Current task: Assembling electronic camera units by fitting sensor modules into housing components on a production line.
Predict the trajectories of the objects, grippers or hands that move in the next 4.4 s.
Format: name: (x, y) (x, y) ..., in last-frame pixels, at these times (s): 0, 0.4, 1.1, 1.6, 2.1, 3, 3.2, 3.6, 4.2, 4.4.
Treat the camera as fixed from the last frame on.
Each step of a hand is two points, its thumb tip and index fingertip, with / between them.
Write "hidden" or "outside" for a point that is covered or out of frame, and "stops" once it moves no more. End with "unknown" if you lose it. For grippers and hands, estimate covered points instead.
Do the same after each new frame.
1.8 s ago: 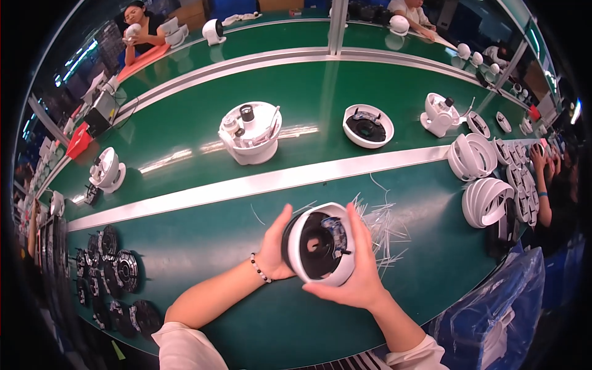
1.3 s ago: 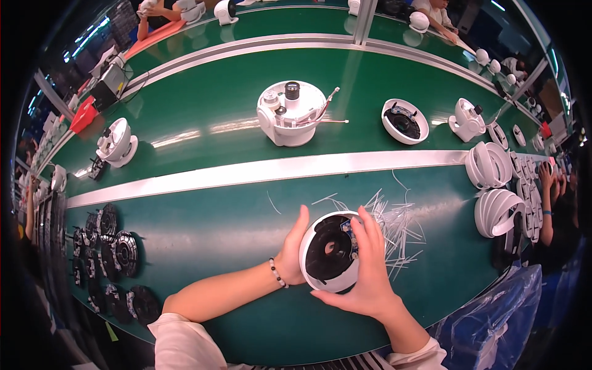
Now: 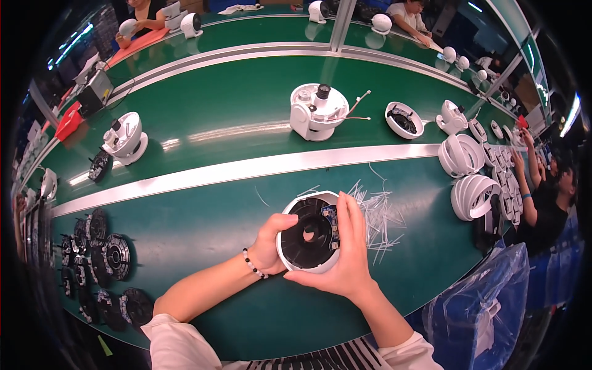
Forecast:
white housing ring: (311, 233) (301, 215) (252, 142) (252, 133) stops
black round sensor module: (309, 232) (301, 218) (252, 142) (252, 133) stops
white housing ring: (468, 199) (468, 199) (468, 199) (466, 190) (303, 261) (273, 287) (278, 285) (315, 231) (275, 235) (267, 243)
black round sensor module: (136, 307) (136, 307) (136, 307) (136, 307) (136, 307) (205, 256) (224, 239) (265, 210) (267, 239) (269, 241)
left hand: (293, 214)/(326, 210) (274, 180)/(311, 191) (217, 135)/(231, 138) (215, 144)/(198, 129) (145, 276)/(126, 255) (204, 239)/(192, 211) (214, 231)/(202, 218) (254, 221)/(244, 204) (247, 209)/(284, 214) (245, 208)/(282, 206)
right hand: (292, 273)/(347, 196) (302, 265)/(331, 209) (429, 211)/(448, 195) (480, 183)/(481, 189) (323, 285)/(318, 281) (280, 318)/(278, 259) (282, 317)/(278, 256) (302, 267)/(338, 195) (266, 275)/(304, 202) (256, 279)/(288, 211)

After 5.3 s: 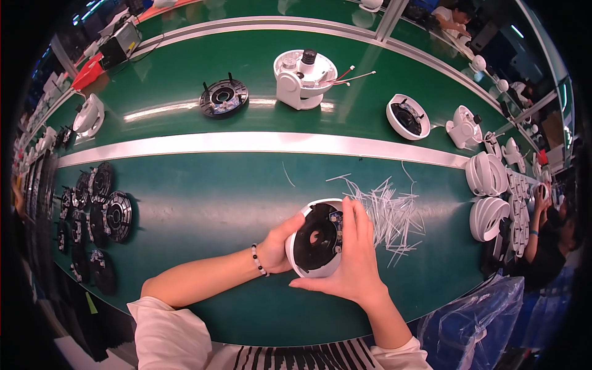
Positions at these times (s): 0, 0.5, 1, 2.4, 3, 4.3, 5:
white housing ring: (319, 239) (313, 234) (217, 125) (217, 95) stops
black round sensor module: (318, 237) (311, 232) (212, 127) (217, 95) stops
white housing ring: (486, 219) (486, 219) (493, 221) (292, 271) (358, 215) (318, 219) (312, 216)
black round sensor module: (224, 98) (224, 98) (224, 98) (292, 144) (302, 169) (309, 225) (303, 218)
left hand: (301, 215)/(334, 215) (293, 223)/(324, 214) (172, 121)/(193, 112) (276, 132)/(275, 117) (290, 163)/(288, 148) (304, 177)/(335, 202) (290, 183)/(323, 196)
right hand: (300, 277)/(352, 200) (284, 266)/(346, 207) (477, 213)/(499, 208) (298, 313)/(280, 262) (322, 261)/(376, 186) (281, 249)/(326, 186) (267, 244)/(326, 177)

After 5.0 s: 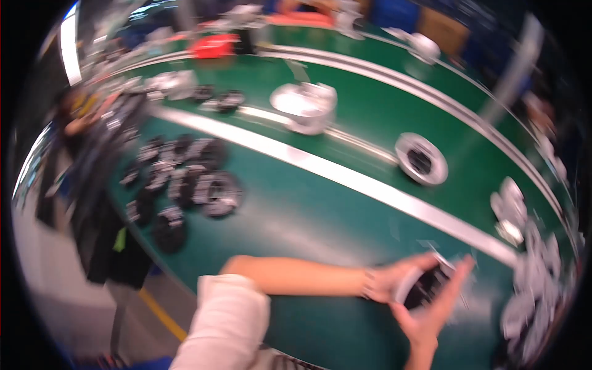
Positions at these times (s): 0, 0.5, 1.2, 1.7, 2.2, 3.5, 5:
white housing ring: (426, 285) (416, 282) (421, 211) (407, 161) (406, 166) stops
black round sensor module: (426, 286) (415, 280) (416, 211) (405, 162) stops
white housing ring: (515, 323) (515, 323) (515, 323) (516, 312) (529, 276) (390, 255) (303, 240)
black round sensor module: (218, 193) (218, 193) (218, 193) (218, 193) (219, 191) (375, 249) (306, 239)
left hand: (431, 255)/(446, 273) (411, 241)/(428, 268) (389, 182)/(408, 190) (385, 152)/(381, 151) (217, 193)/(223, 171) (352, 275)/(378, 240) (292, 240)/(330, 225)
right hand: (393, 299)/(464, 261) (380, 305)/(458, 260) (440, 300)/(492, 281) (512, 300)/(512, 305) (497, 295)/(497, 294) (362, 274)/(419, 247) (275, 257)/(347, 238)

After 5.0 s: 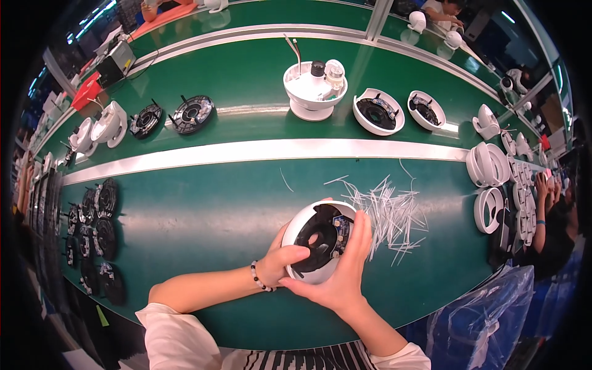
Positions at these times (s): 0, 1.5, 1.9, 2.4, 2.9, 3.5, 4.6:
white housing ring: (321, 241) (258, 108) stops
black round sensor module: (321, 239) (257, 108) stops
white housing ring: (487, 210) (308, 246) (249, 292) (276, 209) (236, 224) (206, 231) (220, 112)
black round sensor module: (192, 114) (218, 121) (220, 128) (255, 191) (244, 225) (208, 229) (217, 112)
white housing ring: (492, 210) (492, 210) (492, 210) (492, 210) (492, 210) (492, 210) (463, 224)
left hand: (308, 249)/(331, 207) (209, 114)/(201, 96) (207, 119)/(206, 109) (236, 186)/(240, 164) (216, 185)/(251, 196) (170, 179)/(224, 200) (198, 96)/(194, 87)
right hand: (288, 277)/(363, 213) (357, 299)/(350, 291) (272, 333)/(249, 271) (245, 244)/(323, 177) (213, 261)/(268, 188) (186, 269)/(198, 193) (434, 231)/(443, 232)

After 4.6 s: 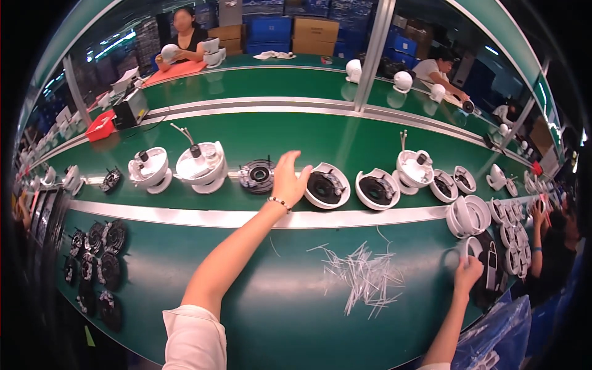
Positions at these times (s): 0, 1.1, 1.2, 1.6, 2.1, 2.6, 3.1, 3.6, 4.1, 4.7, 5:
white housing ring: (471, 253) (312, 275) (305, 265) (259, 278) (225, 277) (223, 275) (253, 184) (233, 177) stops
black round sensor module: (258, 175) (260, 224) (269, 246) (243, 276) (216, 275) (214, 272) (251, 184) (232, 178) stops
white housing ring: (470, 216) (470, 216) (470, 216) (470, 216) (470, 216) (470, 216) (435, 218) (434, 217) (375, 212) (166, 326) (132, 322)
left hand: (302, 164)/(295, 154) (260, 245)/(251, 218) (273, 271)/(265, 235) (232, 236)/(271, 253) (203, 232)/(252, 254) (215, 264)/(249, 259) (239, 167)/(251, 168) (188, 203)/(196, 192) (112, 165)/(112, 157) (117, 174)/(116, 168) (119, 182)/(120, 169)
right hand: (462, 258)/(467, 258) (276, 305)/(335, 253) (274, 290)/(338, 244) (236, 307)/(297, 254) (209, 305)/(251, 255) (205, 295)/(263, 260) (413, 216)/(431, 206) (458, 217)/(462, 220) (362, 167)/(352, 158) (139, 344)/(140, 336) (122, 336)/(108, 294)

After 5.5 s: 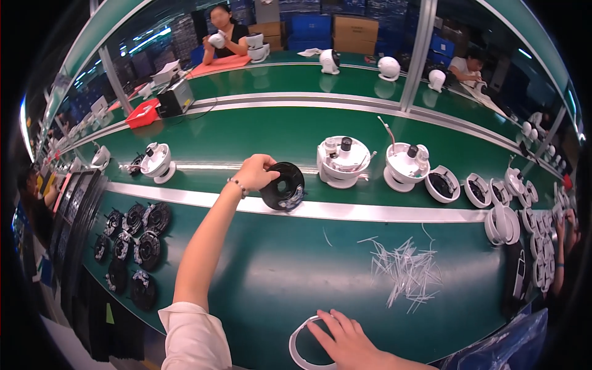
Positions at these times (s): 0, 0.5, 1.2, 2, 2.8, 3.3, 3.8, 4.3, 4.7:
white housing ring: (317, 343) (426, 257) (411, 266) (404, 271) (358, 185) (356, 171) stops
black round sensor module: (282, 186) (401, 256) (400, 268) (397, 273) (355, 187) (355, 171) stops
white housing ring: (503, 225) (503, 225) (503, 225) (503, 225) (505, 214) (496, 223) (466, 247) (346, 308) (336, 311)
black round sensor module: (156, 217) (156, 217) (156, 217) (156, 217) hidden hidden (166, 214) (201, 211) (278, 237)
left hand: (276, 175)/(273, 169) (390, 253)/(391, 238) (382, 240)/(404, 252) (388, 251)/(402, 261) (326, 170)/(333, 169) (297, 177)/(289, 168) (172, 209)/(169, 195) (199, 208)/(183, 197) (266, 233)/(248, 225)
right hand: outside/(318, 322) (394, 285)/(442, 242) (376, 301)/(427, 250) (380, 309)/(417, 246) (486, 213)/(495, 207) (501, 228)/(504, 231) unknown

